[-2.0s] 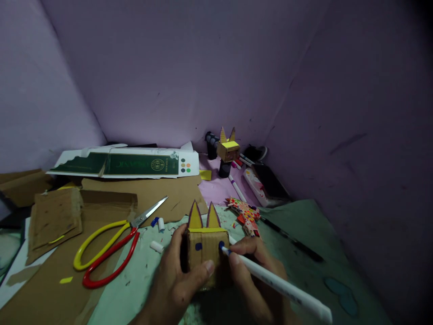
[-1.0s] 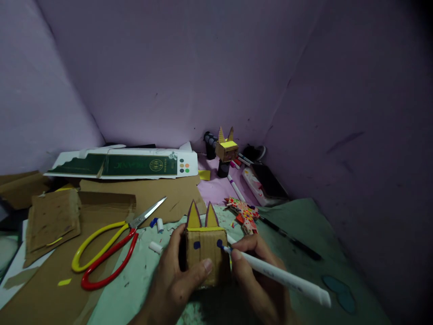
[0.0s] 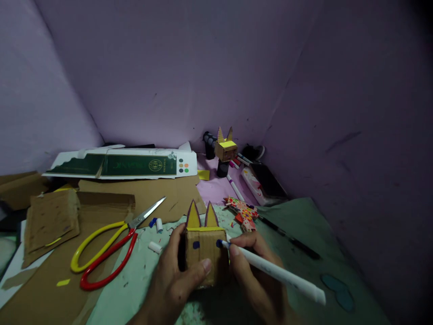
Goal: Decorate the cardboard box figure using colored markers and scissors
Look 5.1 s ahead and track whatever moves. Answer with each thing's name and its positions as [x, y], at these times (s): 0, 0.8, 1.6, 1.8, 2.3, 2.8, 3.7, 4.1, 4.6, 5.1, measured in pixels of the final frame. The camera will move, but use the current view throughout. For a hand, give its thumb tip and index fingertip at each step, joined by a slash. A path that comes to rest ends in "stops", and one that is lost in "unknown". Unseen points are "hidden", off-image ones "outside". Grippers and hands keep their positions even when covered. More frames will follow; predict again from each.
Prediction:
white marker with blue tip: [273, 270] [275, 269] [275, 271] [275, 272] [266, 250] [240, 253] [284, 281] [285, 279] [281, 284] outside
white marker cap with blue end: [159, 225] [159, 225] [159, 225] [159, 225] [159, 225] [159, 225] [174, 232] [184, 236] [186, 250] [194, 265]
left hand: [209, 253]/[192, 222] [209, 252]/[194, 224] [209, 252]/[194, 224] [209, 252]/[193, 224] [203, 245]/[193, 221] [203, 252]/[187, 215] [165, 215]/[158, 220] [192, 242]/[189, 251] [189, 249]/[191, 229] [202, 258]/[188, 259]
right hand: [230, 245]/[231, 255] [232, 245]/[232, 258] [230, 246]/[228, 255] [229, 246]/[227, 254] [236, 233]/[239, 215] [212, 257]/[222, 222] [241, 262]/[226, 246] [247, 263]/[239, 265] [245, 268]/[236, 270] [239, 298]/[237, 303]

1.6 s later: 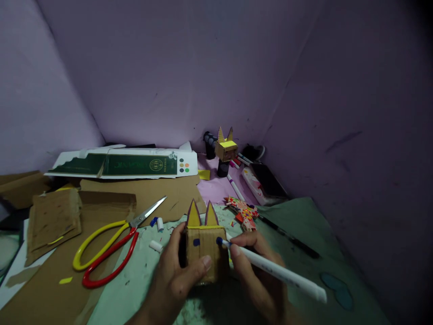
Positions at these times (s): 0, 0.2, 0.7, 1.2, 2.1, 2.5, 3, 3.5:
white marker with blue tip: [274, 269] [274, 270] [265, 248] [240, 252] [284, 279] [284, 276] [280, 281] outside
white marker cap with blue end: [160, 224] [160, 224] [160, 224] [160, 224] [175, 230] [185, 235] [186, 248] [194, 263]
left hand: [210, 251]/[194, 223] [209, 250]/[193, 223] [203, 243]/[193, 220] [204, 250]/[187, 214] [165, 214]/[159, 219] [193, 240]/[189, 249] [189, 247]/[191, 227] [203, 255]/[188, 257]
right hand: [230, 245]/[228, 253] [229, 245]/[227, 252] [236, 231]/[239, 214] [212, 255]/[222, 221] [240, 260]/[226, 245] [246, 260]/[239, 263] [244, 265]/[236, 268] [238, 294]/[237, 299]

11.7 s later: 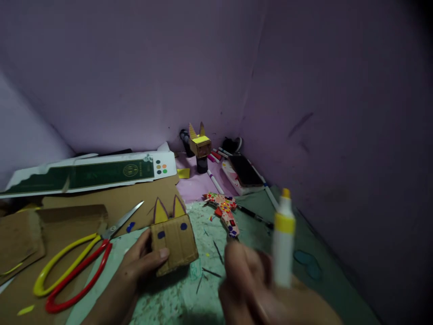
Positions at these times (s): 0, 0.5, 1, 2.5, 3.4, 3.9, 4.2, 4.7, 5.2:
white marker with yellow tip: [283, 242] [217, 213] [211, 216] [230, 217] [223, 217] [229, 223] [232, 223] [211, 239] [218, 230]
left hand: [171, 244]/[167, 221] [168, 247]/[171, 221] [168, 246]/[168, 223] [169, 241]/[166, 222] [169, 241]/[165, 220] [169, 244]/[168, 218] [162, 240]/[161, 217] unknown
right hand: [253, 288]/[233, 284] [216, 214]/[217, 203] [207, 224]/[223, 221] [226, 233]/[228, 239] [211, 234]/[211, 228] [210, 231]/[211, 242] [206, 236]/[209, 225] [190, 254]/[191, 239] [218, 221]/[203, 230]

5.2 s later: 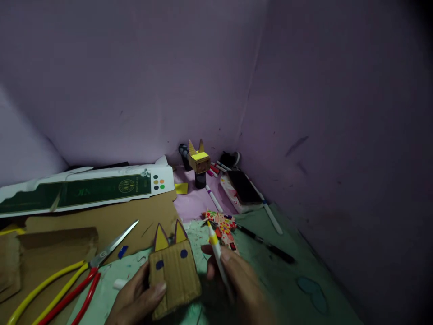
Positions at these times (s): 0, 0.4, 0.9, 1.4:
white marker with yellow tip: [219, 257] [235, 265] [254, 265] [243, 274]
right hand: [220, 248]/[202, 256] [237, 259]/[227, 253] [230, 258]/[239, 255] [219, 266]/[227, 265]

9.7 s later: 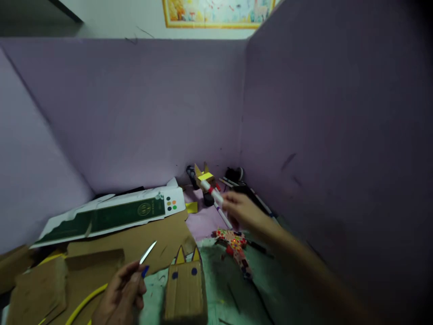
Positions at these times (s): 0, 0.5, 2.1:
white marker with red band: [219, 199] outside hidden
white cap of the red marker: [206, 186] outside [127, 313]
right hand: [222, 202]/[219, 207] outside unknown

